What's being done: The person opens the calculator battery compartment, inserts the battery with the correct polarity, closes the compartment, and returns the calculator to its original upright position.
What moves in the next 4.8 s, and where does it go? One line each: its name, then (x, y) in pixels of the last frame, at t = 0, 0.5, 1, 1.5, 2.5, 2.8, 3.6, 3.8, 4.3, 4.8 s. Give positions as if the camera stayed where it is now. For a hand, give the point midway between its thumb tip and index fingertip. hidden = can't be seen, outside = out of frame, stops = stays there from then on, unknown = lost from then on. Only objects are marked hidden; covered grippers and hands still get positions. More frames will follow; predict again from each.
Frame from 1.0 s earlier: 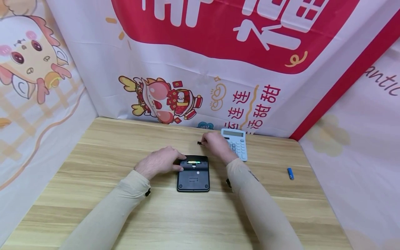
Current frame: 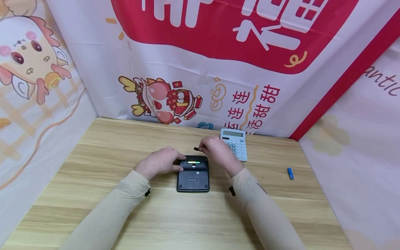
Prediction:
black calculator: (193, 174) (193, 174) (193, 174) (193, 174) (193, 174) (193, 174) (190, 171) (189, 170) (190, 163) (190, 160)
black battery cover: (197, 149) (195, 155) (192, 158) (190, 159) (189, 162) (190, 162) (192, 160) (191, 159) (195, 153) (195, 150)
left hand: (182, 165) (182, 165) (182, 165) (182, 164) (182, 164) (183, 165) (177, 164) (177, 165) (182, 152) (184, 149)
right hand: (197, 150) (195, 154) (194, 157) (191, 158) (190, 166) (191, 165) (197, 163) (197, 163) (198, 159) (197, 156)

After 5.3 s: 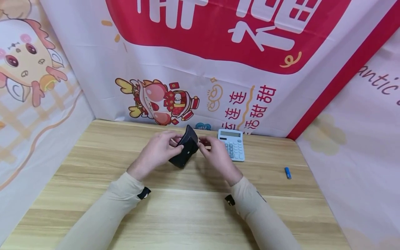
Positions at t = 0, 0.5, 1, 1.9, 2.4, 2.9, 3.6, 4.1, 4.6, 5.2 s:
black calculator: (186, 147) (189, 135) (184, 134) (189, 147) (188, 148) (182, 144) (167, 135) (161, 134) stops
left hand: (181, 142) (183, 140) (186, 142) (178, 135) (174, 139) (167, 134) (152, 127) (145, 128) (145, 131) (142, 126)
right hand: (195, 141) (195, 131) (196, 132) (203, 132) (201, 133) (201, 135) (209, 139) (210, 139) (211, 140) (216, 139)

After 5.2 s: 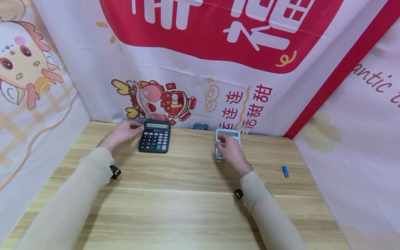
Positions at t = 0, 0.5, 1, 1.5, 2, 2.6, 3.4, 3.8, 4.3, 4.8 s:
light blue calculator: (228, 140) (228, 140) (228, 140) (228, 140) (228, 144) (225, 148) (215, 145) (206, 145) (199, 144) (194, 141)
left hand: (140, 127) (146, 129) (159, 137) (164, 143) (165, 144) (167, 145) (174, 145) (179, 146) (184, 146) (182, 143)
right hand: (213, 139) (217, 139) (220, 137) (226, 132) (228, 131) (231, 136) (225, 133) (219, 131) (211, 130) (210, 130)

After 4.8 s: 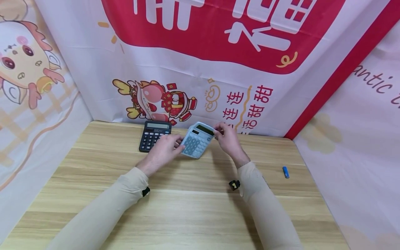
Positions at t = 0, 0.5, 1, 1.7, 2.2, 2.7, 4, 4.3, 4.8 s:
light blue calculator: (197, 140) (194, 134) (196, 132) (195, 133) (200, 137) (201, 157) (201, 173) stops
light blue battery cover: hidden hidden hidden (200, 128) (206, 131) (204, 148) (201, 162) stops
left hand: (182, 143) (181, 139) (178, 140) (184, 146) (190, 150) (190, 150) (190, 165) stops
right hand: (210, 130) (210, 129) (206, 130) (209, 130) (213, 129) (206, 138) (197, 155) stops

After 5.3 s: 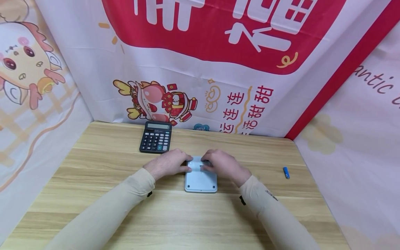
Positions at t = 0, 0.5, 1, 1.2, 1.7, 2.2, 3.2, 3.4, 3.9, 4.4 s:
light blue battery cover: (198, 163) (198, 164) (198, 163) (198, 163) (197, 161) (196, 158) (213, 146) (218, 145) (223, 143) (223, 144)
right hand: (199, 165) (198, 165) (198, 165) (198, 165) (198, 164) (198, 162) (213, 147) (217, 145) (223, 144) (223, 147)

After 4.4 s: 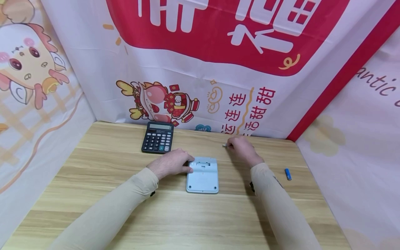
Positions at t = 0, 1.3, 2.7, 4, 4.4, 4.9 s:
blue battery: (288, 174) (288, 174) (288, 174) (287, 173) (279, 166) (268, 160)
right hand: (224, 147) (242, 142) (281, 161) (280, 168) (274, 159) (263, 154)

